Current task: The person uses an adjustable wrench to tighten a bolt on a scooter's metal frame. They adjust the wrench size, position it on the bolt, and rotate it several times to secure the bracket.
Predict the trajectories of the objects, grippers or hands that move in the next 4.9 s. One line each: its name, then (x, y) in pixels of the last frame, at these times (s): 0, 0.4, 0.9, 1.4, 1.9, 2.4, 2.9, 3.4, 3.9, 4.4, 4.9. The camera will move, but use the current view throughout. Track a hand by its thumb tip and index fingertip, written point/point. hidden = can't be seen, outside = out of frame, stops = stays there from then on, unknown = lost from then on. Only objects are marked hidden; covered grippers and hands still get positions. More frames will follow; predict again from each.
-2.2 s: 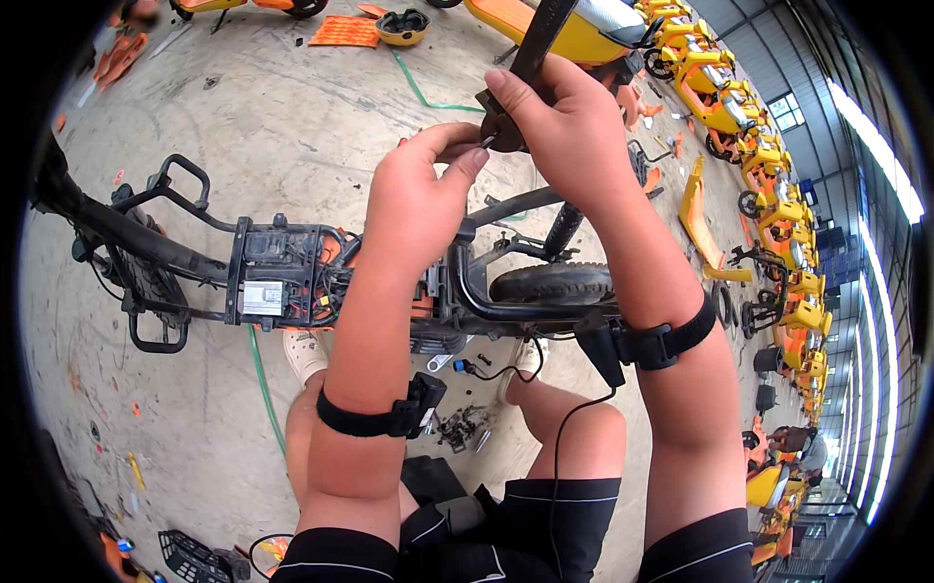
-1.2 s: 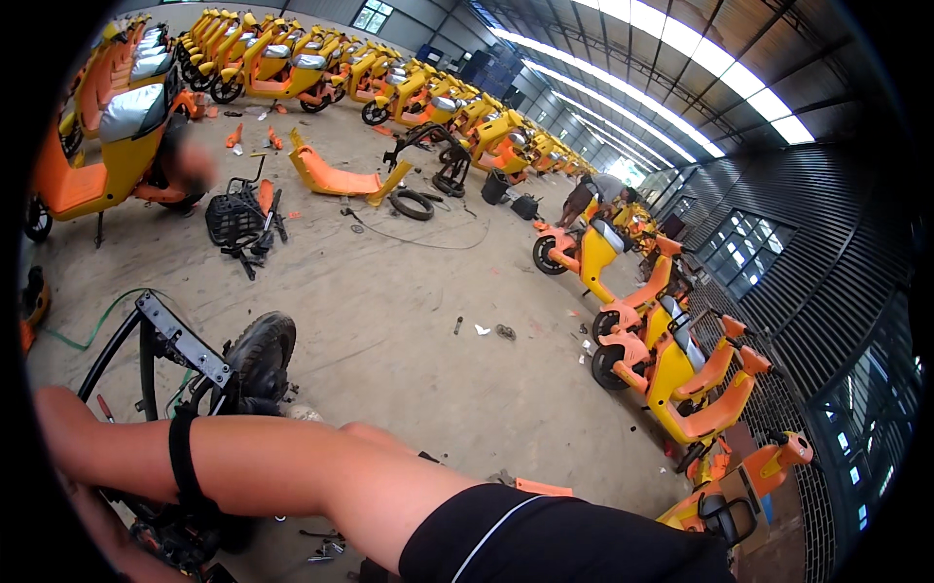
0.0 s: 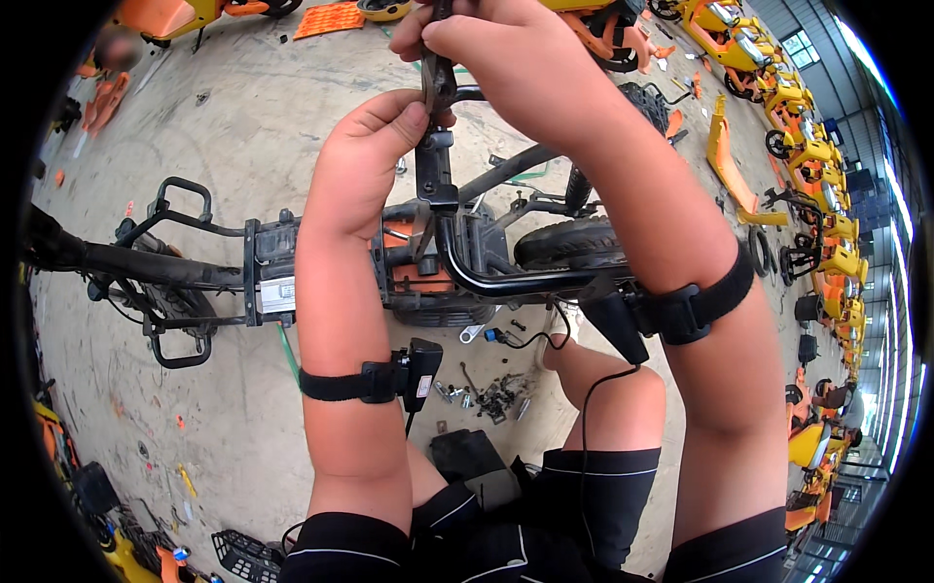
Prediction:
black adjustable wrench: (439, 51) (439, 46) (464, 31) (483, 22) (542, 3) (437, 7) (391, 5) outside (501, 10) (520, 10) (551, 20)
left hand: (420, 105)/(441, 101) (423, 106)/(440, 98) (440, 109)/(426, 89) (413, 77)/(447, 76) (430, 73)/(465, 86) (427, 95)/(447, 81) (439, 135)/(430, 98) (462, 113)/(442, 107) (460, 114)/(454, 116) (434, 142)/(434, 109) (442, 129)/(442, 114)
right hand: (423, 28)/(417, 6) (424, 35)/(424, 7) (428, 38)/outside (426, 43)/(475, 30) (476, 72)/(440, 42) (405, 84)/(421, 51) (386, 33)/(412, 23) (416, 19)/(446, 22) (450, 37)/(460, 27) (451, 44)/(476, 28) (459, 47)/(486, 27)

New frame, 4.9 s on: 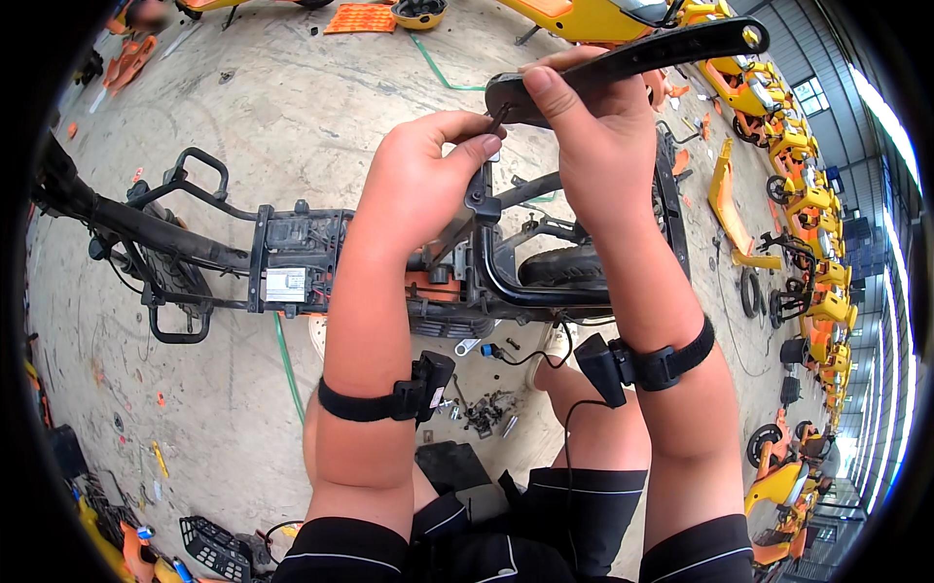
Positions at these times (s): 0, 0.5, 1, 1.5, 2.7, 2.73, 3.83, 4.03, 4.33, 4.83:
black adjustable wrench: (613, 66) (613, 69) (608, 80) (613, 81) (565, 38) (563, 36) (555, 26) (550, 36) (545, 35) (530, 39)
small metal hex key: (498, 121) (483, 135) (488, 132) (493, 130) hidden hidden hidden hidden hidden hidden
left hand: (490, 144)/(489, 130) (466, 130)/(477, 112) (473, 140)/(480, 126) (473, 134)/(485, 124) (499, 134)/(505, 125) (500, 134)/(505, 125) (502, 107)/(514, 98) (502, 109)/(520, 102) (505, 108)/(517, 100) (498, 111)/(516, 102)
right hand: (532, 74)/(554, 59) (499, 82)/(508, 80) (479, 94)/(474, 92) (533, 62)/(509, 71) (464, 83)/(509, 97) (459, 92)/(503, 99) (499, 34)/(518, 74) (503, 58)/(498, 46) (518, 77)/(487, 60) (509, 82)/(489, 67)

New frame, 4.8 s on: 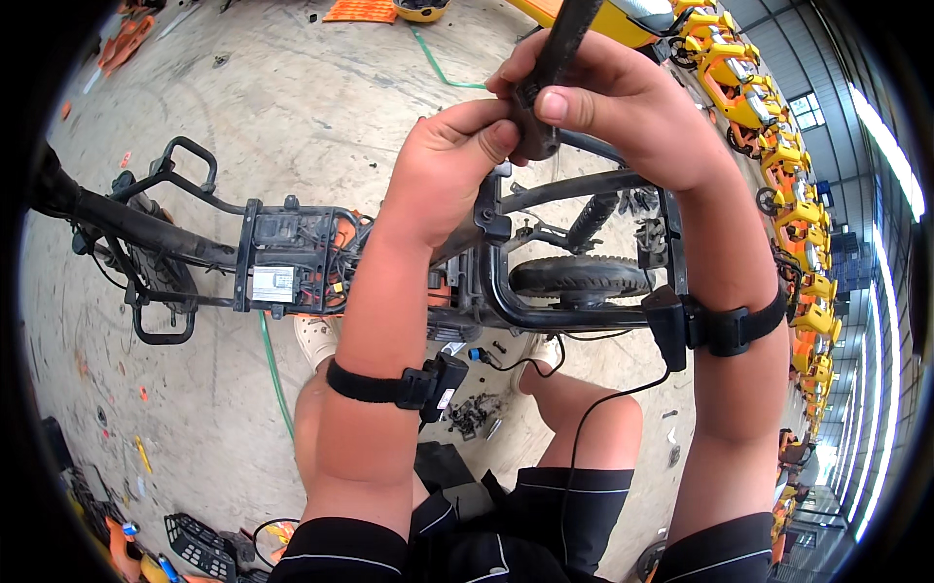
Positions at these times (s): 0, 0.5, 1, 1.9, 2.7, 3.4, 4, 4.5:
black adjustable wrench: (559, 51) (546, 59) (614, 78) (530, 38) (508, 45) (534, 49) (529, 53) (541, 39)
left hand: (515, 124)/(532, 114) (487, 119)/(501, 108) (511, 108)/(518, 93) (496, 142)/(513, 117) (499, 150)/(507, 127) (501, 119)/(517, 105) (479, 116)/(496, 103) (476, 146)/(465, 105)
right hand: (538, 100)/(513, 78) (500, 66)/(515, 63) (526, 94)/(554, 83) (489, 84)/(513, 79) (491, 64)/(474, 67) (493, 46)/(501, 54) (547, 57)/(498, 58) (511, 57)/(506, 53)

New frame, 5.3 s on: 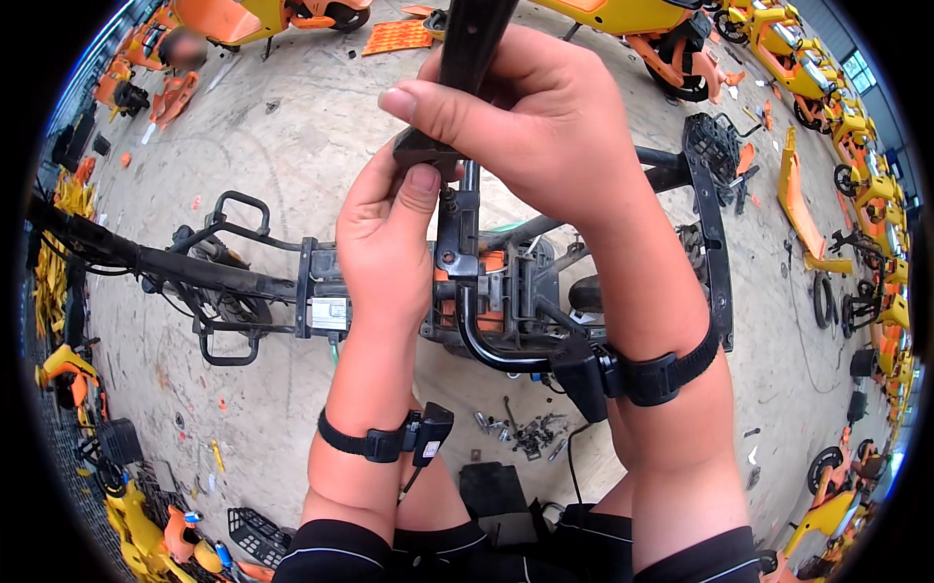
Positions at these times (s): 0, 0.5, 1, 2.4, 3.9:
black adjustable wrench: (467, 51) (416, 70) (380, 86) (398, 90) (441, 77)
left hand: (428, 158)/(432, 126) (421, 160)/(442, 129) (424, 165)/(439, 133) (425, 172)/(443, 138) (407, 160)/(420, 132)
right hand: (394, 109)/(420, 100) (424, 175)/(404, 140) (379, 160)/(388, 135) (406, 180)/(384, 141) (412, 106)/(407, 80)

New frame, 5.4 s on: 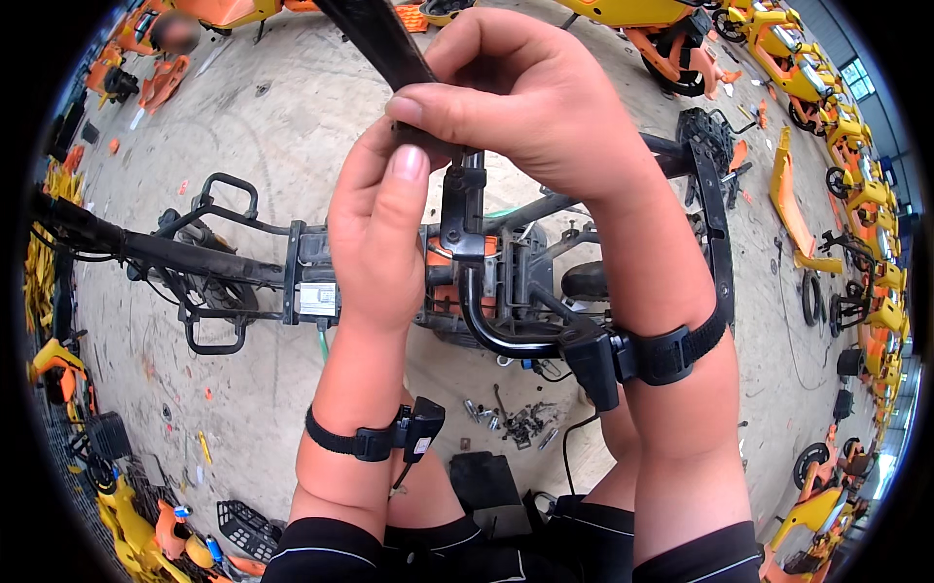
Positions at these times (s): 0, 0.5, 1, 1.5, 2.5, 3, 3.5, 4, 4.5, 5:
black adjustable wrench: (391, 55) (386, 54) (493, 35) (488, 49) (377, 44) (419, 42) (523, 36) (495, 44) (400, 45) (389, 63)
left hand: (399, 140)/(425, 102) (383, 104)/(445, 105) (401, 130)/(413, 94) (420, 123)/(450, 103) (383, 128)/(431, 109) (405, 104)/(458, 111) (433, 128)/(442, 107) (423, 124)/(456, 105) (417, 147)/(418, 101) (386, 119)/(440, 109)
right hand: (400, 114)/(420, 101) (420, 74)/(376, 55) (447, 59)/(454, 32) (540, 59)/(425, 58) (410, 102)/(432, 96) (427, 71)/(397, 57) (435, 100)/(480, 69) (457, 152)/(405, 102) (394, 118)/(396, 102) (410, 93)/(377, 87)

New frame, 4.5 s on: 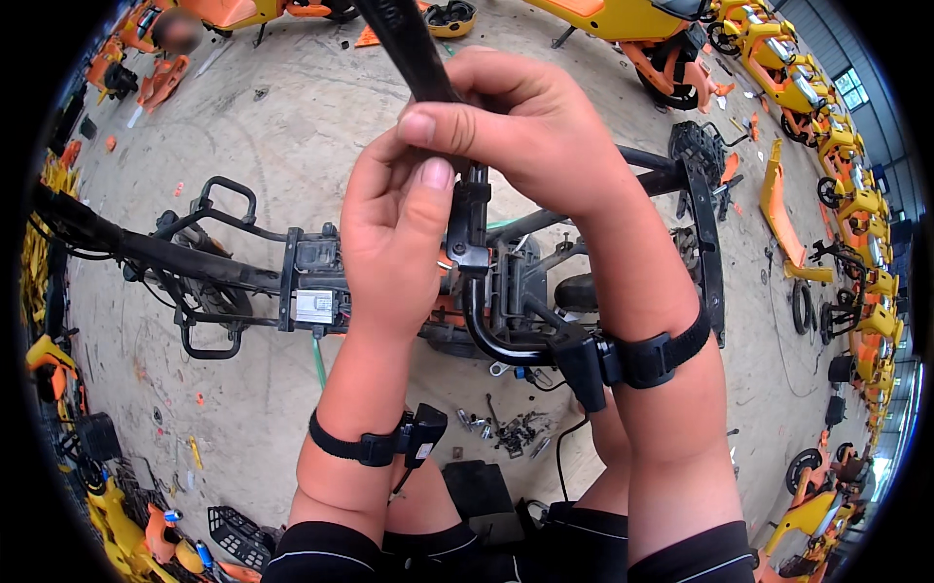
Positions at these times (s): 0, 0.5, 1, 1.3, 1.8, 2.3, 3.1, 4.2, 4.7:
black adjustable wrench: (416, 61) (405, 78) (514, 63) (537, 71) (572, 76) (486, 75) (385, 70) (474, 67) (527, 69)
left hand: (429, 162)/(429, 116) (399, 133)/(449, 125) (433, 144)/(444, 124) (439, 140)/(450, 122) (460, 153)/(455, 114) (434, 144)/(449, 121) (421, 140)/(457, 126) (465, 164)/(432, 129) (474, 163)/(439, 126)
right hand: (410, 133)/(410, 117) (429, 110)/(393, 102) (451, 104)/(462, 60) (447, 117)/(446, 105) (438, 94)/(436, 94) (466, 157)/(406, 112) (406, 111)/(395, 113) (438, 98)/(451, 68) (463, 110)/(464, 75)

